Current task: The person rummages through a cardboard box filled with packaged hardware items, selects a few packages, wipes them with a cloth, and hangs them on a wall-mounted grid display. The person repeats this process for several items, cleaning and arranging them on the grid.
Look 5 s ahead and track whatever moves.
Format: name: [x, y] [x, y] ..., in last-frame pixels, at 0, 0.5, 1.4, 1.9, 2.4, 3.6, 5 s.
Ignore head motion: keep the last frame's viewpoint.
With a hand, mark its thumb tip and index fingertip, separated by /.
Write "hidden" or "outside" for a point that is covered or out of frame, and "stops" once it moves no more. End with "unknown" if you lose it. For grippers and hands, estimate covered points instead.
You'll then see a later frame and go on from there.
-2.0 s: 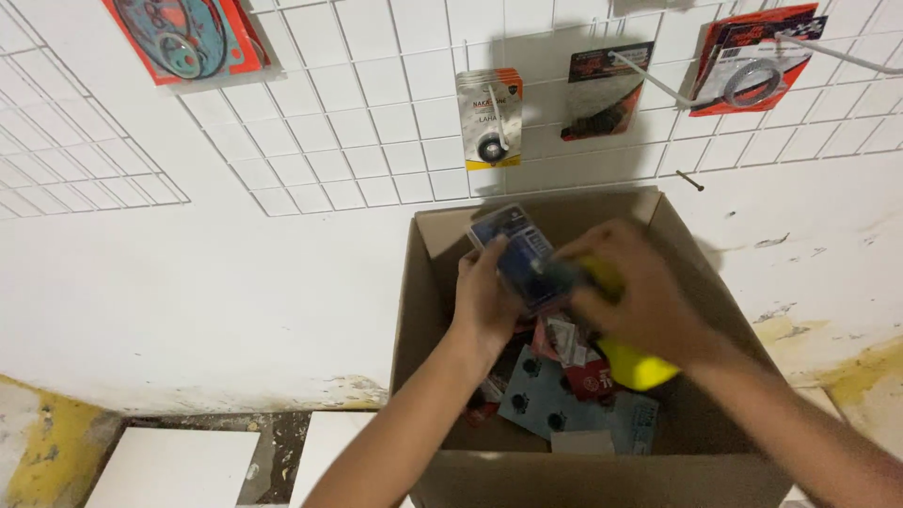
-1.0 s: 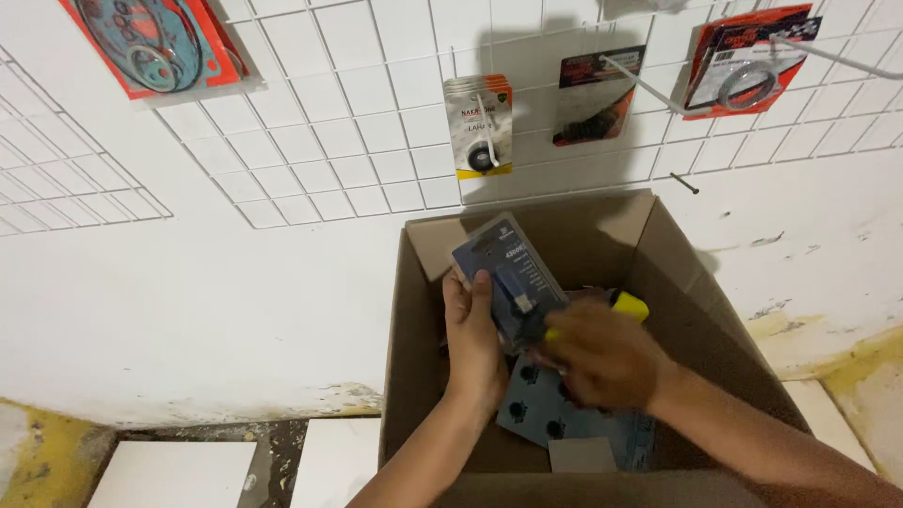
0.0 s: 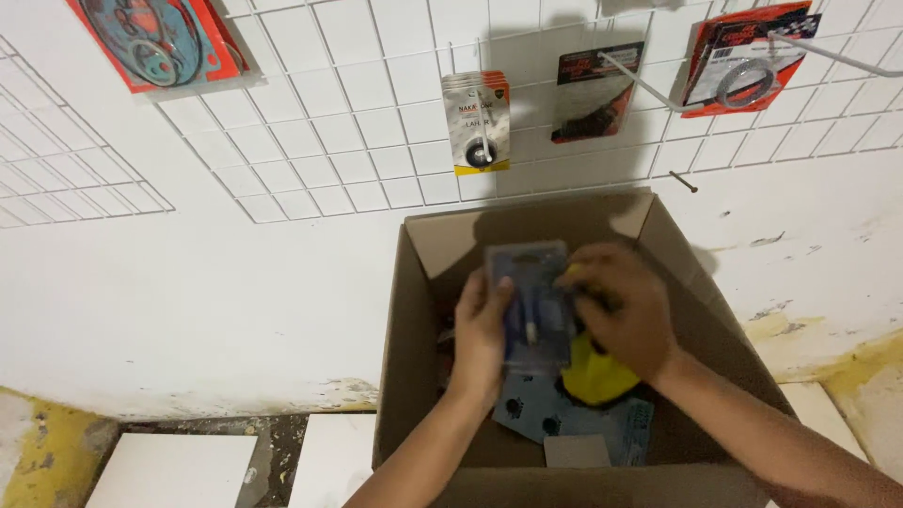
blue blister package: [531, 306] [532, 306] [503, 278] [503, 276] [532, 285] [544, 261] [577, 295]
yellow and grey cloth: [598, 350] [596, 336] [585, 354] [585, 356] [596, 309] [589, 314] [608, 302]
left hand: [503, 277]/[503, 262] [510, 267]/[514, 262] [483, 254]/[479, 245] [482, 252]/[490, 249] [510, 262]/[513, 255] [565, 302]/[506, 220] [555, 285]/[565, 251]
right hand: [577, 294]/[566, 287] [586, 289]/[570, 281] [574, 311]/[553, 311] [573, 311]/[554, 310] [614, 247]/[623, 221] [623, 242]/[634, 239] [582, 241]/[589, 241]

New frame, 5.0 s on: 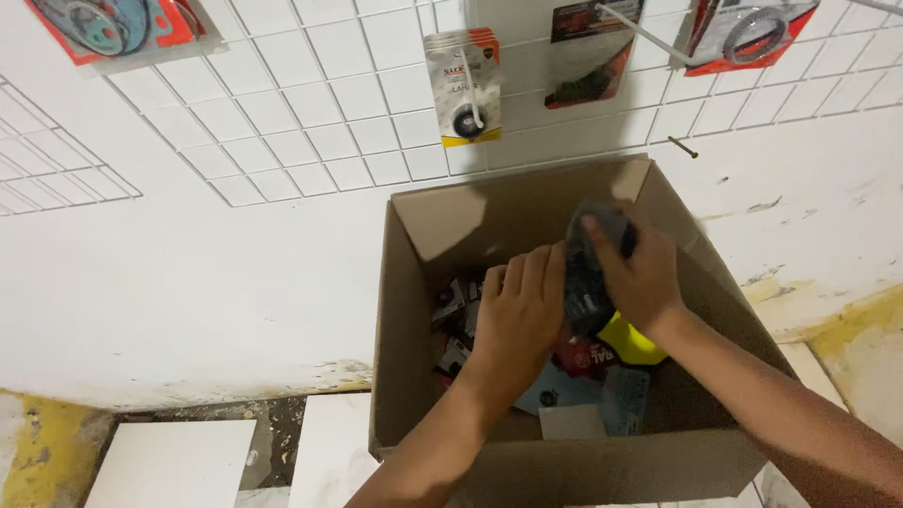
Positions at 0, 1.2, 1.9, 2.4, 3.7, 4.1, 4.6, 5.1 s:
blue blister package: [574, 285] [562, 285] [536, 282] [546, 274] [522, 276] [530, 285] [541, 292] [538, 275]
yellow and grey cloth: [607, 289] [608, 301] [597, 306] [599, 295] [589, 308] [589, 305] [595, 304] [600, 283]
left hand: [550, 274]/[560, 238] [555, 301]/[552, 236] [552, 320]/[520, 237] [547, 306]/[518, 232] [505, 300]/[514, 233] [516, 302]/[529, 241] [523, 306]/[538, 246] [526, 312]/[512, 226]
right hand: [578, 225]/[585, 224] [580, 225]/[590, 227] [564, 246]/[574, 233] [607, 212]/[605, 216] [567, 272]/[569, 242] [570, 265]/[572, 238] [574, 256]/[578, 235] [600, 210]/[606, 211]

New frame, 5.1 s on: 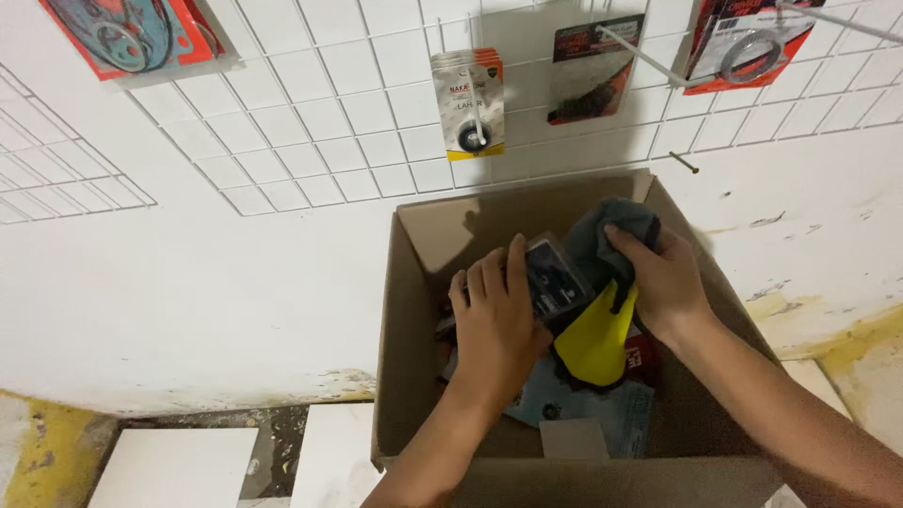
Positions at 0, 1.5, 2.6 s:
blue blister package: [543, 284] [539, 304] [538, 283]
yellow and grey cloth: [604, 294] [590, 313] [595, 289]
left hand: [531, 320]/[518, 235] [518, 330]/[532, 253] [531, 320]/[505, 236]
right hand: [604, 222]/[610, 223] [570, 277]/[577, 250] [590, 229]/[598, 215]

